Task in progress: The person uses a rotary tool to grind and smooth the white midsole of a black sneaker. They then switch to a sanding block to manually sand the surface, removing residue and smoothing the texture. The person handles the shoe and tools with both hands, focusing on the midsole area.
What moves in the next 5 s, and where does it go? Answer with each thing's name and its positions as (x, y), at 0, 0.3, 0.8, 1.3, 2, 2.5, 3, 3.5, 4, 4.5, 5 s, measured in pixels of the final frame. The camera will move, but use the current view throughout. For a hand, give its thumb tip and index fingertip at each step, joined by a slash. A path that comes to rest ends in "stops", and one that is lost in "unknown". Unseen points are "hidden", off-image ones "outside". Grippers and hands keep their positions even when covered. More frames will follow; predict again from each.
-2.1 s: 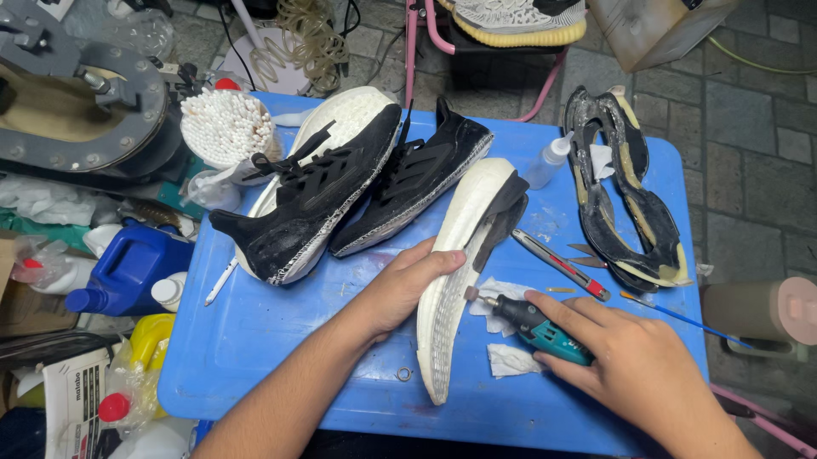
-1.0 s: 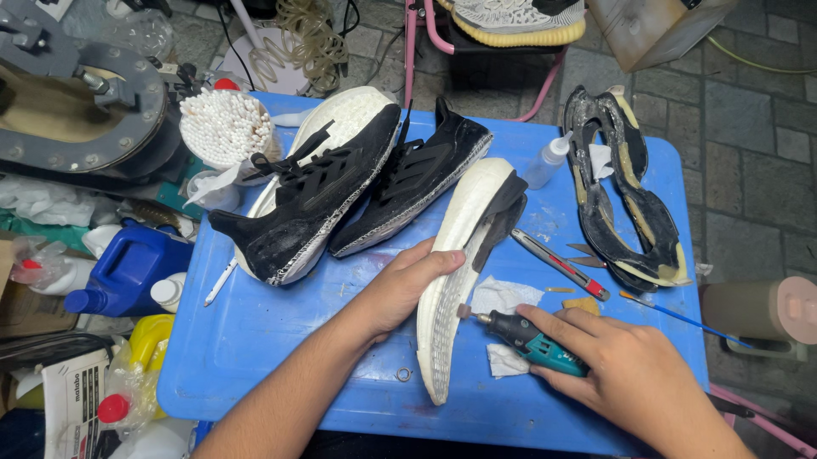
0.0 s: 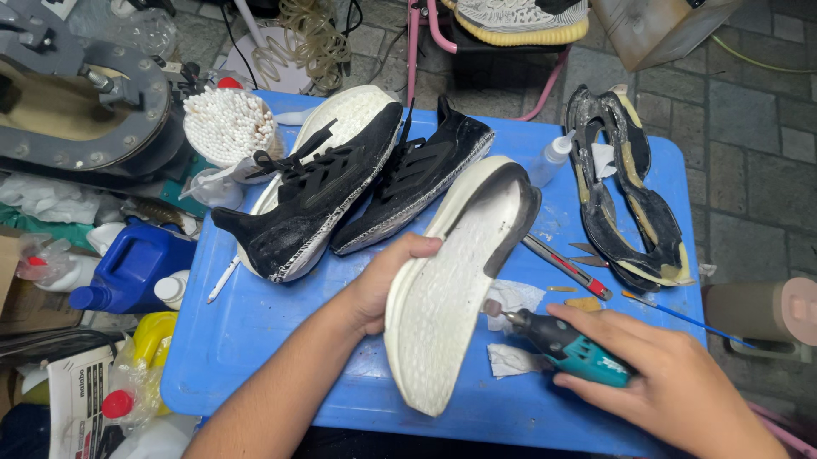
white midsole with black heel trim: (453, 283) (454, 292) (467, 275) (470, 271) stops
teal and black rotary tool: (574, 349) (649, 378) (588, 344) (560, 340) (553, 341) (550, 347) (550, 344) (554, 338) (549, 346) (553, 339) (547, 355)
left hand: (435, 242)/(480, 256) (416, 247)/(483, 252) (448, 257)/(481, 263) (460, 251)/(482, 246) (467, 262)/(484, 238) (467, 261)/(483, 242) (469, 261)/(484, 236) (471, 263)/(484, 239) (474, 264)/(487, 233) (470, 261)/(484, 237) (465, 261)/(478, 237)
right hand: (567, 387)/(558, 311) (627, 426)/(618, 329) (578, 374)/(571, 301) (554, 369)/(542, 298) (550, 369)/(538, 305) (554, 377)/(531, 306) (548, 373)/(534, 306) (554, 367)/(540, 299) (552, 375)/(533, 307) (551, 366)/(541, 304) (551, 382)/(528, 314)

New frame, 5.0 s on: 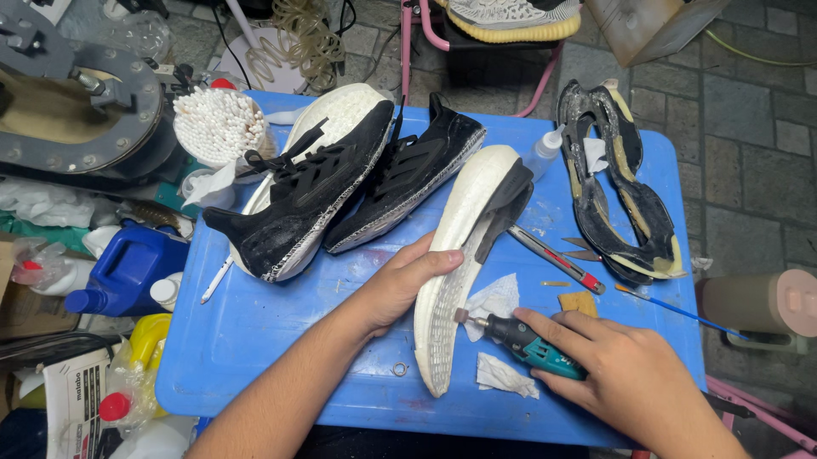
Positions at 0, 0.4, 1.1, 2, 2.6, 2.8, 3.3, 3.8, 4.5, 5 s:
white midsole with black heel trim: (461, 265) (459, 266) (452, 281) stops
teal and black rotary tool: (539, 349) (550, 355) (625, 321) (647, 300) (649, 263) (633, 265) (633, 271) (636, 275) (645, 299) (645, 299)
left hand: (455, 256)/(470, 233) (449, 254)/(467, 239) (422, 264)/(414, 242) (528, 390)/(518, 358) (423, 269)/(415, 254) (413, 274)/(412, 260) (403, 285)/(406, 271) (397, 294)/(394, 280) (391, 311)/(388, 298) (396, 249)/(393, 215)
right hand: (543, 375)/(520, 308) (550, 388)/(531, 318) (627, 313)/(579, 249) (593, 312)/(599, 231) (605, 294)/(622, 223) (597, 299)/(610, 228) (598, 303)/(619, 234) (599, 305)/(628, 238) (581, 346)/(573, 316) (558, 364)/(541, 337)

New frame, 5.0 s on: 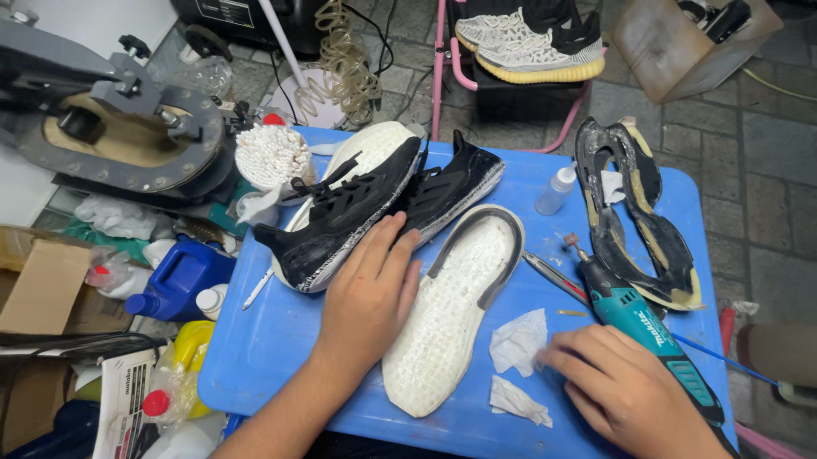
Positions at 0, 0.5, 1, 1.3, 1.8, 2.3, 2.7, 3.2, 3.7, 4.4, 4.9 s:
white midsole with black heel trim: (452, 310) (448, 308) (475, 319) (475, 319) (475, 319) (475, 319) (475, 319) (475, 319) (476, 308) (466, 327) (467, 317)
teal and black rotary tool: (638, 329) (638, 329) (638, 329) (638, 329) (638, 329) (638, 288) (670, 284) (634, 289) (623, 331) stops
tan sanding block: (595, 342) (595, 342) (580, 370) (569, 344) (531, 326) (535, 316) (535, 316) (535, 316) (535, 316) (512, 331) (523, 310)
red and silver utility knife: (555, 278) (555, 278) (555, 278) (555, 278) (555, 278) (555, 278) (598, 295) (549, 260) stops
small metal ring: hidden hidden (415, 383) (415, 383) (390, 332) (461, 299) (513, 275) (572, 248) (572, 248) hidden hidden
left hand: (416, 266)/(415, 235) (414, 317)/(409, 284) (410, 318)/(416, 300) (415, 404)/(407, 364) (397, 343)/(388, 327) (559, 256)/(572, 235) (561, 294)/(581, 275) (532, 295)/(557, 276) (461, 277)/(449, 227) (448, 266)/(483, 247) (463, 260)/(478, 237)
right hand: (569, 385)/(552, 357) (601, 395)/(582, 352) (582, 395)/(575, 338) (567, 373)/(563, 326) (540, 347)/(538, 309) (608, 312)/(627, 257) (642, 298)/(658, 253) (614, 308)/(630, 265) (553, 330)/(548, 289) (500, 346)/(511, 308) (510, 343)/(517, 302)

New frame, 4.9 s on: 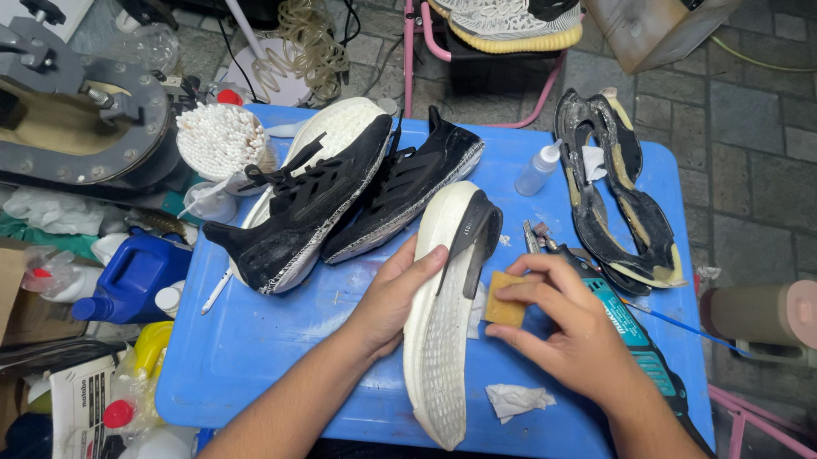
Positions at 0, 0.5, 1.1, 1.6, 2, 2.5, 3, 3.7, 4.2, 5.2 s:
tan sanding block: (507, 300) (486, 292) (484, 304) (481, 303) (485, 294) (487, 290) (493, 300) (484, 293) (488, 290) (487, 281)
left hand: (443, 250)/(459, 223) (457, 250)/(456, 202) stops
right hand: (493, 335)/(501, 294) (484, 322)/(480, 291) (481, 331)/(471, 301) (478, 332)/(471, 301) (483, 320)/(476, 291) (484, 321)/(476, 290) (493, 328)/(486, 296) (482, 321)/(474, 290) (486, 319)/(480, 291) (489, 310)/(481, 282)

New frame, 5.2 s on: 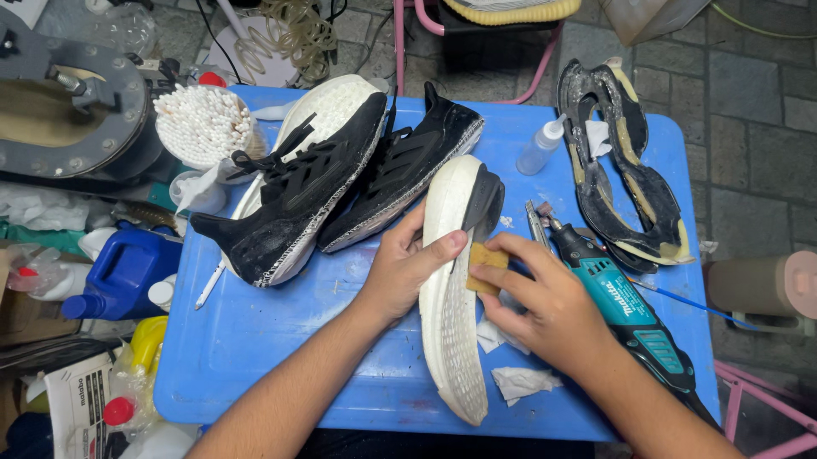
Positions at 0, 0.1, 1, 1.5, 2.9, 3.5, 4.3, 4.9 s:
white midsole with black heel trim: (453, 286) (452, 289) (453, 285) (453, 286) (452, 284) (443, 277) (440, 274) (474, 252)
tan sanding block: (486, 269) (486, 283) (494, 271) (496, 286) (491, 338) (523, 362) (537, 333) (504, 269)
left hand: (459, 240)/(455, 191) (458, 240)/(455, 190) (456, 240)/(453, 191) (455, 240)/(451, 189) (455, 240)/(449, 189) (430, 239)/(438, 200) (415, 234)/(439, 209) (476, 295)/(465, 208)
right hand: (489, 299)/(480, 270) (489, 311)/(477, 281) (493, 303)/(488, 272) (494, 317)/(490, 286) (496, 367)/(482, 341) (557, 351)/(523, 348) (514, 338)/(520, 318) (499, 280)/(498, 249)

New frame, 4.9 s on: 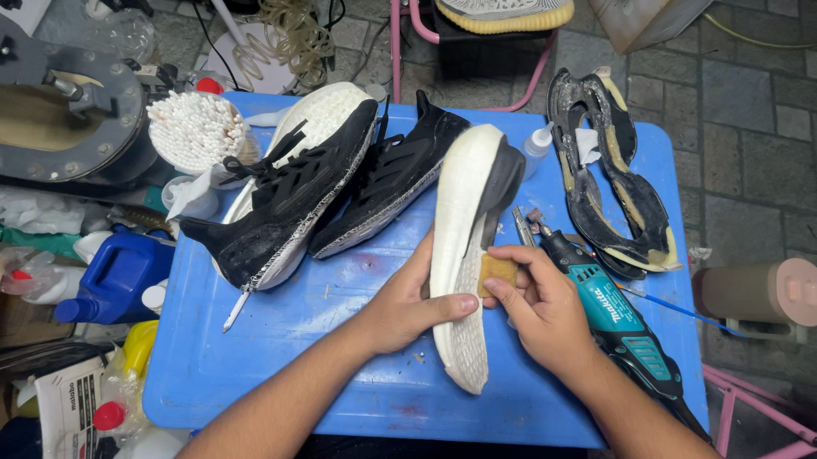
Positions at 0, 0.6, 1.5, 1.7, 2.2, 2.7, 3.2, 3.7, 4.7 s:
white midsole with black heel trim: (467, 258) (463, 257) (449, 211) (453, 209) (451, 214) stops
tan sanding block: (498, 274) (497, 312) (492, 279) (493, 239) (492, 247) (497, 247) (492, 251) (504, 255) (494, 254)
left hand: (468, 300)/(459, 214) (456, 295)/(463, 223) (438, 255)/(450, 192) (445, 254)/(454, 193) stops
right hand: (493, 285)/(492, 254) (491, 321)/(488, 296) (486, 296)/(482, 257) (486, 254)/(493, 221) (483, 259)/(493, 229) (486, 260)/(500, 234) (481, 262)/(493, 242) (491, 269)/(504, 243) (495, 271)/(488, 253)

